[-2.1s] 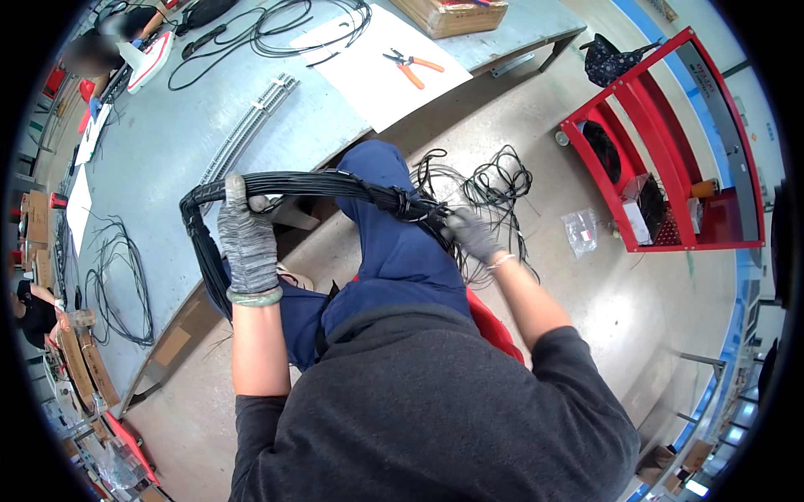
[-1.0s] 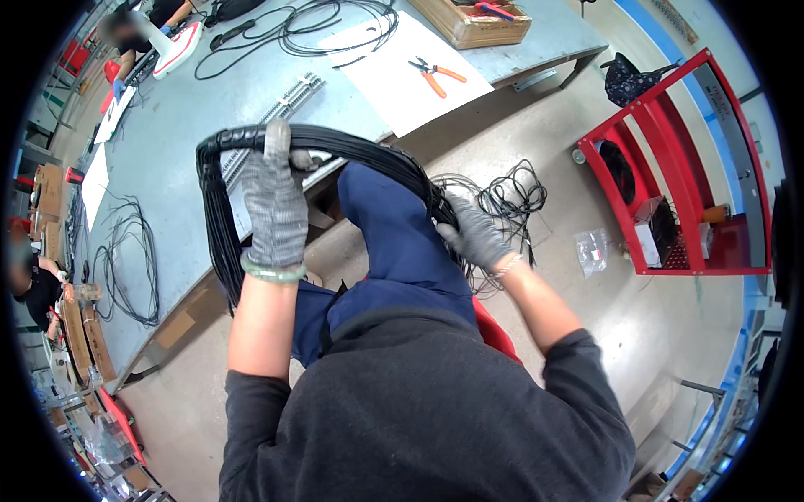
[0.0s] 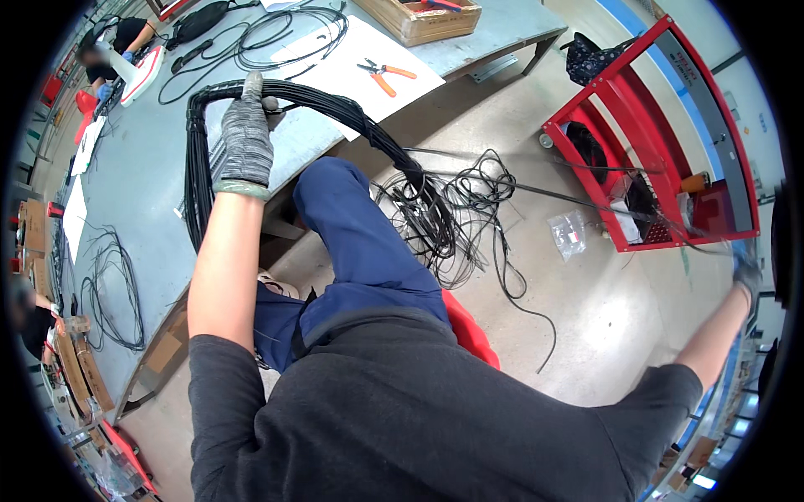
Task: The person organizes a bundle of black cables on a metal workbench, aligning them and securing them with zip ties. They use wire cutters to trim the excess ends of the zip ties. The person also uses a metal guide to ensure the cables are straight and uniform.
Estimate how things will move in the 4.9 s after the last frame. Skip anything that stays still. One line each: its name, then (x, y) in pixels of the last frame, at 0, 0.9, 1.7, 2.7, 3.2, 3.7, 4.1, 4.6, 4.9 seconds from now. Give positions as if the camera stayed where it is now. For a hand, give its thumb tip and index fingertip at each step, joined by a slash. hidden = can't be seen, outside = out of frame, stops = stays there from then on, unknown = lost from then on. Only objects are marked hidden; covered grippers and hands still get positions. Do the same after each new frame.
bundle of black cables with taped bend: (205, 95) (204, 85) (212, 79) (184, 81) (206, 82) (173, 117) (174, 119) (170, 120) (201, 108)
left hand: (270, 63)/(272, 78) (282, 65)/(290, 87) (283, 71)/(292, 93) (251, 51)/(257, 80) (236, 75)/(239, 87) (195, 109)/(203, 125) (198, 112)/(207, 130) (213, 104)/(219, 120) (234, 107)/(240, 118)
right hand: (736, 258)/(738, 253) (378, 208)/(388, 186) (746, 329)/(747, 336) (610, 274)/(607, 272) (535, 296)/(524, 285) (439, 239)/(447, 239) (566, 194)/(565, 186) (434, 244)/(434, 253) (693, 134)/(691, 133)

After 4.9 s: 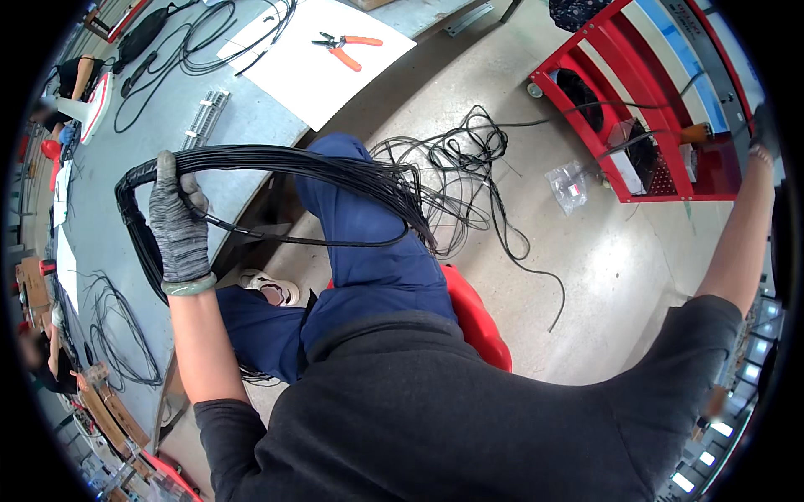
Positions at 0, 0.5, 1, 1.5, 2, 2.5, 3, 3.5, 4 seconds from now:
bundle of black cables with taped bend: (131, 179) (136, 176) (135, 166) (188, 153) (240, 161) (242, 165) (253, 158) (256, 161) (264, 174)
left hand: (169, 154)/(179, 163) (182, 147)/(197, 157) (171, 131)/(183, 142) (249, 130)/(267, 154) (299, 175)/(310, 170) (230, 210)/(213, 191) (256, 179)/(242, 174) (256, 187)/(244, 175) (244, 207)/(252, 186)
right hand: (713, 88)/(711, 85) (326, 270)/(318, 223) (745, 296)/(742, 298) (520, 165)/(512, 141) (267, 178)/(279, 178) (267, 178)/(283, 182) (270, 178)/(286, 181) (273, 181)/(288, 184) (286, 192)/(300, 199)

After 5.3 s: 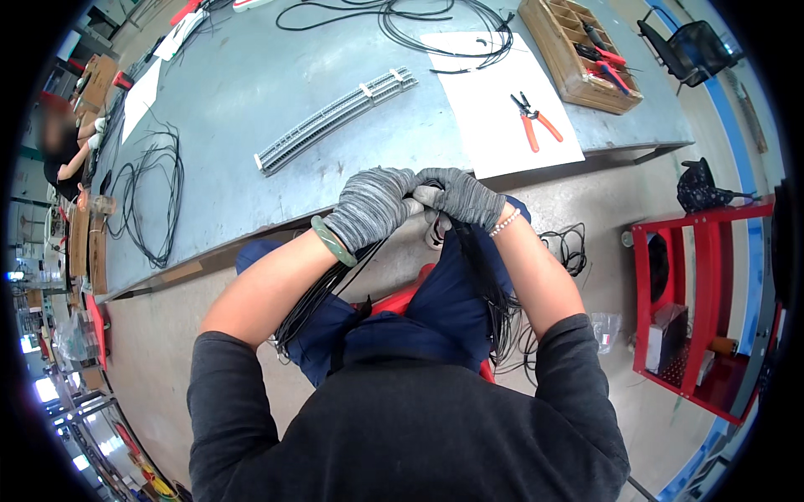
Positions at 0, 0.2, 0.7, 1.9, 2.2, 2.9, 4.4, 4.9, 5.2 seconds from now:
bundle of black cables with taped bend: (430, 186) (422, 193) (425, 190) (416, 89) (416, 91) (436, 100) (433, 109) stops
metal guide rail with terminal blocks: (333, 118) (333, 118) (333, 118) (333, 118) (333, 118) (333, 118) (363, 139) (364, 130) (364, 130)
left hand: (423, 206)/(406, 192) (382, 229)/(376, 203) (341, 267)/(324, 204) (332, 132)/(326, 96) (382, 119)/(382, 86) (395, 117)/(403, 101) (393, 146)/(401, 110) (403, 109)/(402, 95) (411, 116)/(414, 108)
right hand: (413, 193)/(410, 196) (412, 191)/(411, 191) (414, 189)/(414, 191) (403, 85)/(405, 95) (404, 85)/(406, 94) (427, 96)/(429, 106) (428, 142)/(446, 117) (409, 143)/(431, 114) (409, 143)/(430, 114)

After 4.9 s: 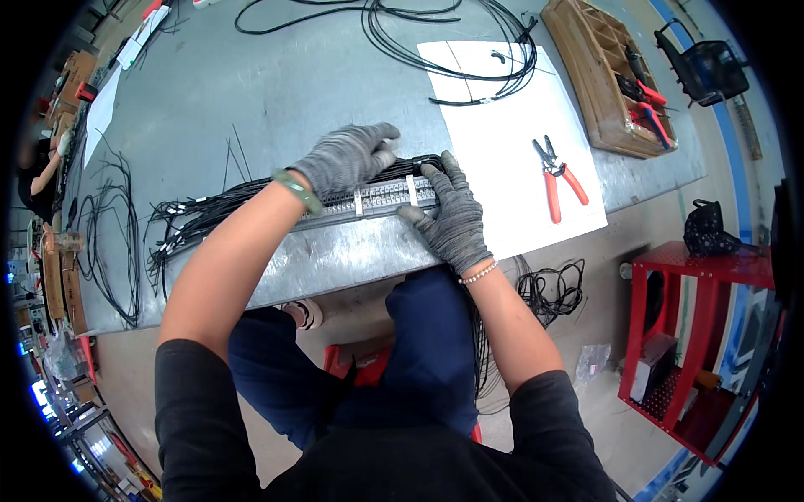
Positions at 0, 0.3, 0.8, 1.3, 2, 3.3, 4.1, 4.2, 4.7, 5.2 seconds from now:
bundle of black cables with taped bend: (431, 163) (433, 162) (436, 155) (439, 136) (438, 134) (432, 145) (429, 161) (426, 161) (411, 156) (428, 151)
left hand: (394, 165)/(392, 139) (403, 171)/(407, 154) (411, 165)/(405, 148) (418, 152)/(408, 131) (398, 156)/(408, 127) (405, 155)/(395, 139) (405, 196)/(386, 191) (405, 203)/(388, 195) (125, 294)/(118, 285) (234, 454)/(226, 443)
right hand: (399, 212)/(431, 167) (400, 213)/(429, 168) (442, 170)/(452, 155) (441, 146)/(448, 137) (435, 144)/(438, 127) (426, 147)/(423, 146) (391, 152)/(399, 151) (387, 163)/(398, 158) (398, 152)/(409, 147) (386, 156)/(399, 144)

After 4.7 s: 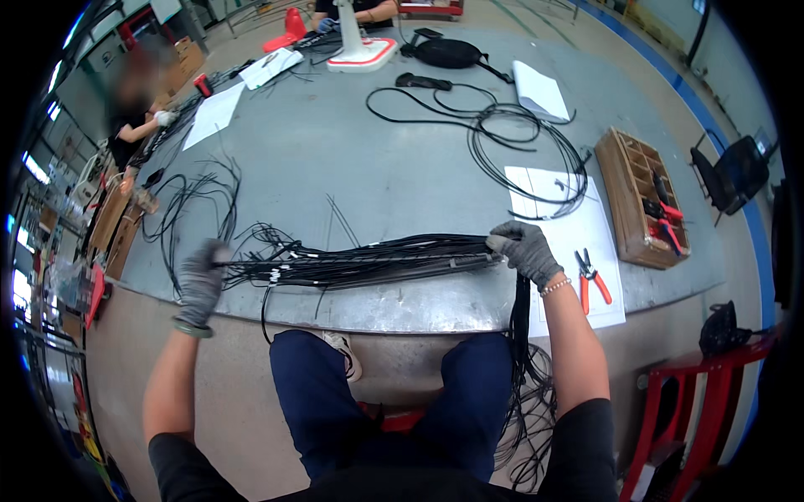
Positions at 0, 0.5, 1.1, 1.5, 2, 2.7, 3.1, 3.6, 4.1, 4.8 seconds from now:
bundle of black cables with taped bend: (502, 242) (511, 243) (524, 240) (523, 238) (513, 241) (517, 241) (519, 251) (515, 247) (510, 247) (505, 251)
left hand: (227, 263)/(224, 252) (229, 451)/(224, 439) (539, 235)/(507, 211) (527, 242)/(494, 216) (469, 277)/(464, 244) (507, 248)/(499, 245) (497, 265)/(496, 247) (493, 266)/(497, 243) (487, 272)/(487, 250) (477, 269)/(476, 254)
right hand: (493, 239)/(498, 239) (485, 240)/(492, 236) (506, 242)/(527, 207) (516, 228)/(527, 208) (502, 242)/(527, 209) (489, 260)/(513, 214) (497, 266)/(515, 243) (505, 259)/(514, 244) (502, 261)/(509, 246) (498, 266)/(502, 254)

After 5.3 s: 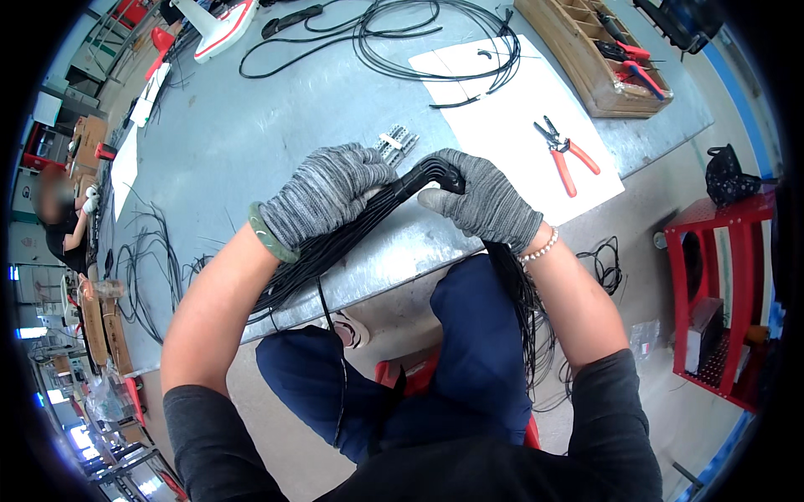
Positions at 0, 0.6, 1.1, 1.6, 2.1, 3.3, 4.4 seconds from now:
bundle of black cables with taped bend: (433, 168) (427, 168) (423, 167) (415, 165) (420, 166) (441, 148) (440, 153)
metal guide rail with terminal blocks: (345, 191) (345, 191) (345, 191) (345, 191) (346, 190) (367, 214) (367, 214)
left hand: (381, 193)/(389, 175) (305, 250)/(308, 251) (163, 463)/(155, 453) (388, 216)/(372, 157) (392, 203)/(370, 183) (419, 161)/(411, 146) (409, 169)/(409, 159)
right hand: (422, 202)/(426, 176) (391, 204)/(388, 185) (381, 189)/(385, 178) (383, 199)/(387, 182) (393, 123)/(377, 106) (453, 213)/(467, 182) (433, 199)/(434, 166)

